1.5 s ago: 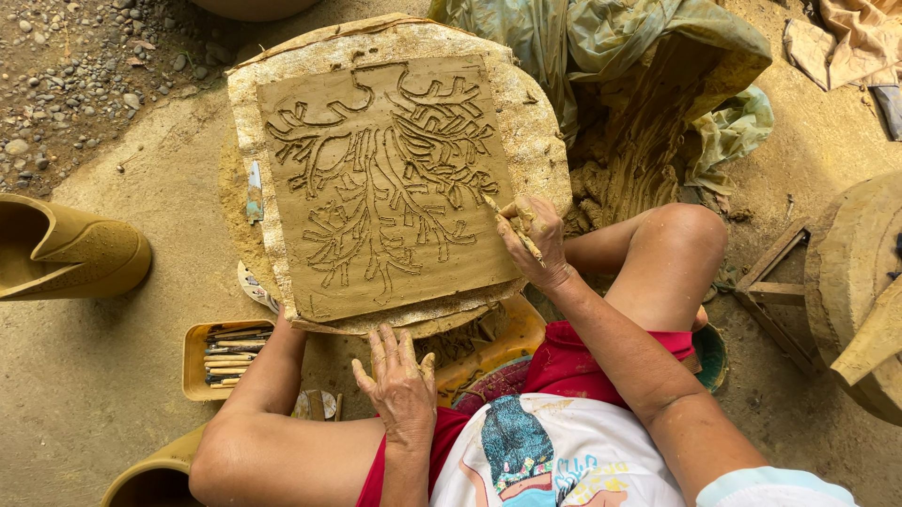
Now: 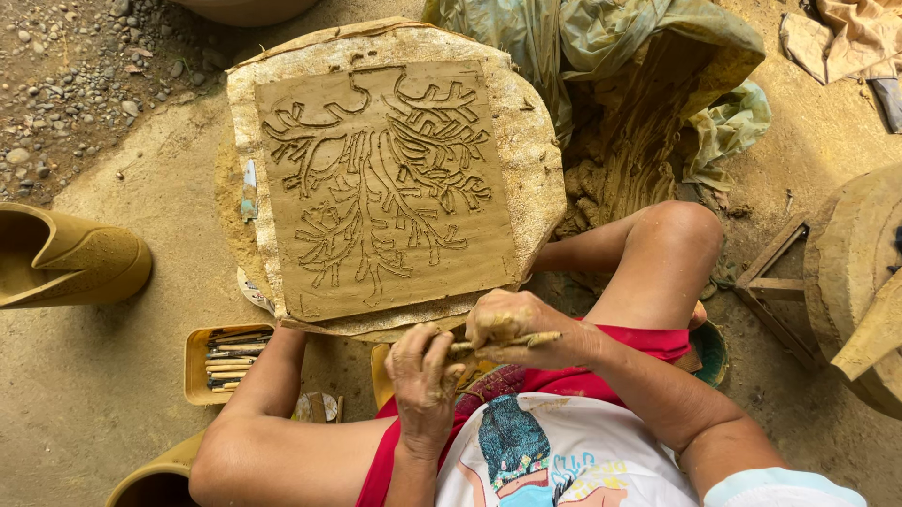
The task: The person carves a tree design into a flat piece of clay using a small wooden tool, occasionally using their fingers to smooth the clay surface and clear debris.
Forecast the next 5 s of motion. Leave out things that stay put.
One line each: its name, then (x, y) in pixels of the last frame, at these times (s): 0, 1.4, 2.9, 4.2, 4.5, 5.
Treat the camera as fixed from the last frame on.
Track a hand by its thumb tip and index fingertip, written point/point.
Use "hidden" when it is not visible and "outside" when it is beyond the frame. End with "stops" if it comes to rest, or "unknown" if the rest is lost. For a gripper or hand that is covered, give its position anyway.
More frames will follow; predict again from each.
small wooden carving tool: (505, 342) (470, 278) (585, 262) (446, 163) (484, 326) (513, 354)
carved clay slab on round sack-covered turntable: (385, 189) (393, 186) (398, 195) (394, 185) (400, 186) (409, 197)
left hand: (459, 362)/(444, 340) (438, 364)/(421, 333) (450, 366)/(450, 376) (311, 296)/(279, 307) (320, 308)/(293, 314) (433, 385)/(427, 362)
right hand: (478, 358)/(485, 345) (465, 294)/(470, 288) (554, 233)/(543, 230) (430, 147)/(425, 156) (466, 359)/(477, 346) (501, 353)/(485, 365)

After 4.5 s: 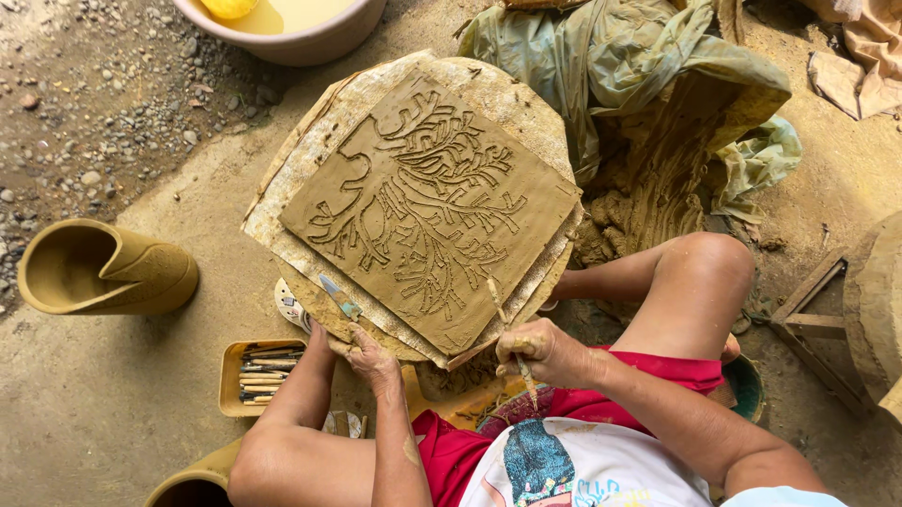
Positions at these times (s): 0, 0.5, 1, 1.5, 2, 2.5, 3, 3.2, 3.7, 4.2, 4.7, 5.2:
small wooden carving tool: (513, 342) (543, 370) (573, 362) (565, 332) (561, 230) (488, 220) (458, 220) (452, 207) (431, 232) (429, 233) (439, 230) (460, 224)
carved clay slab on round sack-covered turntable: (428, 210) (446, 226) (445, 229) (436, 200) (427, 194) (430, 189) (439, 198) stops
left hand: (352, 325)/(325, 331) (464, 400)/(458, 378) (416, 396)/(387, 388) (373, 342)/(353, 349) (343, 311)/(309, 319) (326, 291)/(309, 292) (318, 280)/(303, 289) (305, 270)/(300, 280) (307, 263)/(296, 277) (306, 262)/(295, 278) (306, 266)/(292, 281) (306, 267)/(299, 277)
right hand: (496, 375)/(507, 362) (531, 369)/(515, 381) (562, 361)/(544, 376) (551, 338)/(537, 324) (541, 230)/(535, 225) (473, 223)/(471, 218) (438, 223)/(436, 216) (442, 209)/(443, 207) (422, 233)/(424, 226) (419, 234)/(423, 229) (438, 237)/(438, 228) (455, 231)/(455, 223)

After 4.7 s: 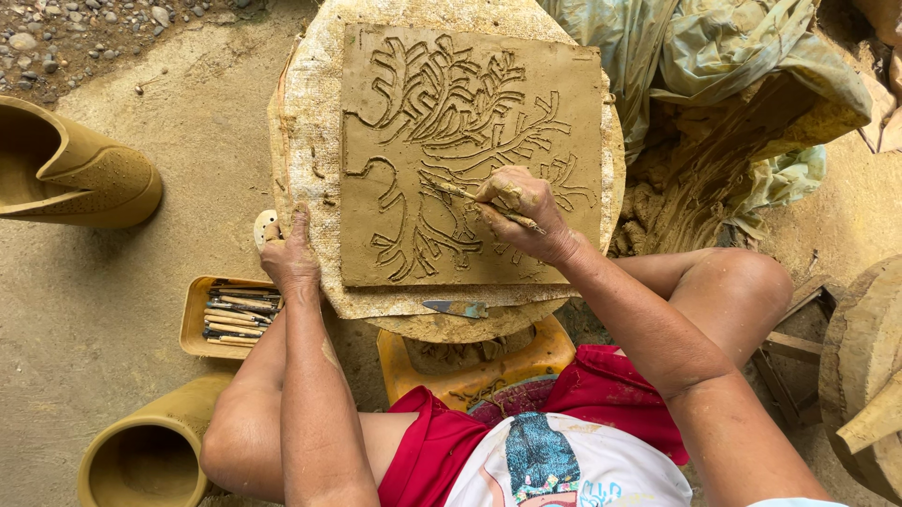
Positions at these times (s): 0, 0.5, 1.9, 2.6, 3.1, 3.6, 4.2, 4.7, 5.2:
small wooden carving tool: (483, 203) (508, 201) (503, 236) (593, 291) (487, 215) (476, 212) (490, 207) (512, 207) (529, 205)
left hand: (307, 208)/(284, 221) (307, 209)/(294, 218) (317, 226)/(299, 237) (391, 323)/(390, 331) (355, 282)/(322, 281) stops
right hand: (480, 210)/(483, 200) (500, 208)/(504, 199) (500, 232)/(508, 236) (533, 300)/(539, 303) (481, 219)/(484, 208) (468, 212)/(473, 208) (483, 213)/(489, 205) (503, 214)/(509, 205) (517, 211)/(525, 204)

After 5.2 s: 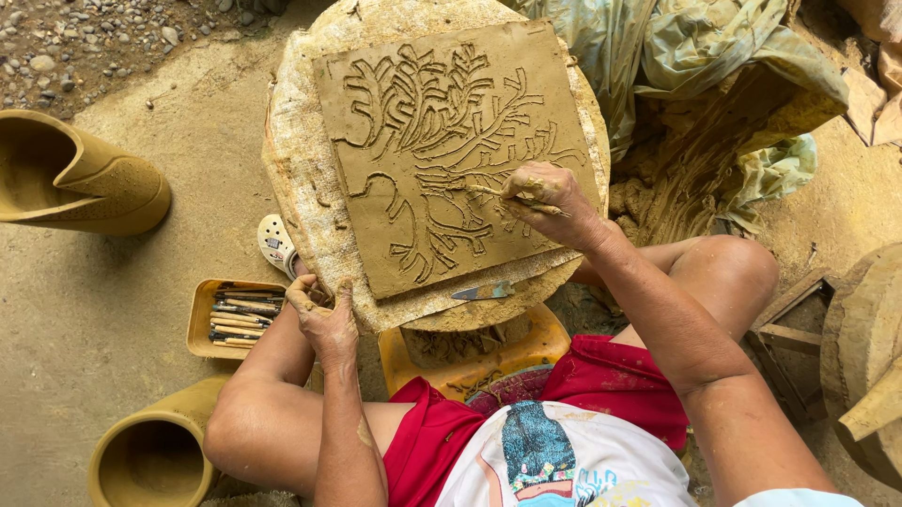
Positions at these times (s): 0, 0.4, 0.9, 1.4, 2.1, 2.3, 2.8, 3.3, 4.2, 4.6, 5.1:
small wooden carving tool: (516, 199) (503, 331) (588, 298) (501, 233) (558, 339) (558, 346) (550, 265) (498, 225) (488, 222) (488, 218) (504, 222)
carved clay slab on round sack-covered turntable: (455, 156) (466, 153) (466, 153) (456, 157) (482, 179) (482, 179) (482, 179) (459, 152) stops
left hand: (350, 280)/(317, 280) (429, 342)/(426, 323) (417, 357)/(427, 367) (443, 343)/(434, 348) (445, 345)/(438, 334) (457, 349)/(452, 347) (482, 356)/(476, 361) (461, 346)/(451, 338) (459, 343)/(450, 339) stops
right hand: (505, 205)/(512, 198) (488, 347)/(502, 333) (548, 321)/(549, 316) (494, 231)/(497, 225) (565, 348)/(560, 344) (561, 358)/(556, 353) (539, 260)/(541, 254) (491, 225)/(492, 217) (481, 222)/(483, 215) (481, 218)/(484, 213) (496, 222)/(498, 215)

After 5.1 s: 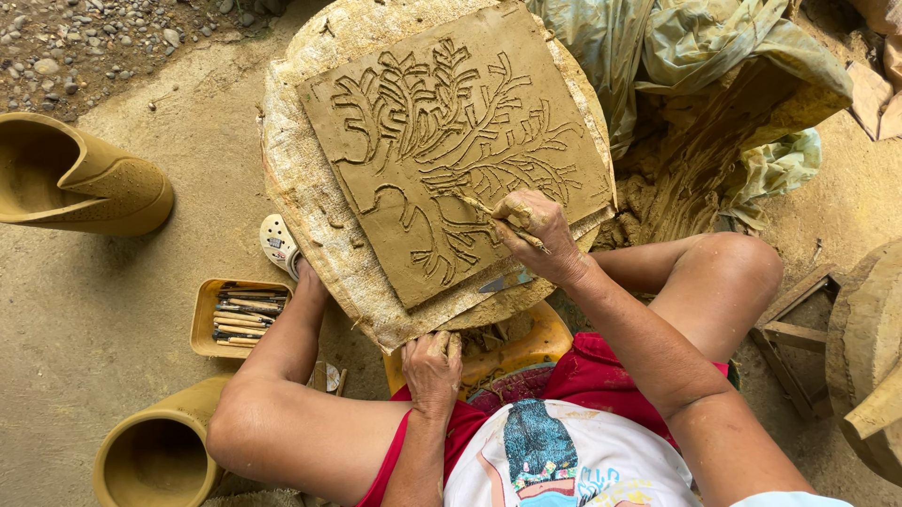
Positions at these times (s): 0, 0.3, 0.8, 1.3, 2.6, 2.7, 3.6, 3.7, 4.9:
small wooden carving tool: (505, 223) (509, 223) (536, 345) (552, 216) (516, 179) (519, 181) (541, 217) (544, 222) (525, 257)
left hand: (455, 344)/(446, 339) (452, 344)/(443, 337) (487, 360)/(486, 345) (447, 343)/(449, 336) (424, 335)/(419, 333) (422, 335)/(416, 333) (416, 333)/(408, 328) (415, 333)/(407, 328) (429, 332)/(421, 330)
right hand: (497, 223)/(499, 216) (501, 226)/(506, 218) (529, 360)/(535, 345) (541, 214)/(539, 212) (509, 184)/(511, 178) (513, 187)/(515, 182) (532, 213)/(538, 212) (535, 219)/(541, 218) (516, 253)/(528, 254)

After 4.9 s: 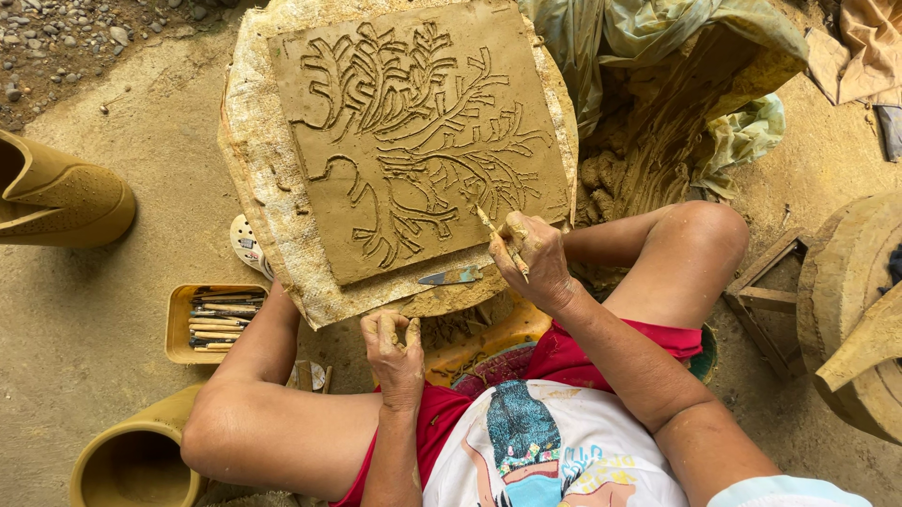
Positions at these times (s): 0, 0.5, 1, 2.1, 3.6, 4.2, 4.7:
small wooden carving tool: (503, 242) (515, 265) (595, 271) (516, 238) (521, 331) (523, 237) (515, 246)
left hand: (412, 324)/(404, 323) (429, 326)/(421, 325) (447, 335)/(436, 338) (443, 332)/(437, 319) (452, 342)/(456, 328) (435, 330)/(423, 328) (433, 330)/(424, 331)
right hand: (494, 239)/(506, 239) (501, 253)/(513, 260) (545, 274)/(549, 280) (508, 232)/(515, 233) (516, 338)/(522, 331) (517, 235)/(520, 228) (508, 242)/(515, 241)

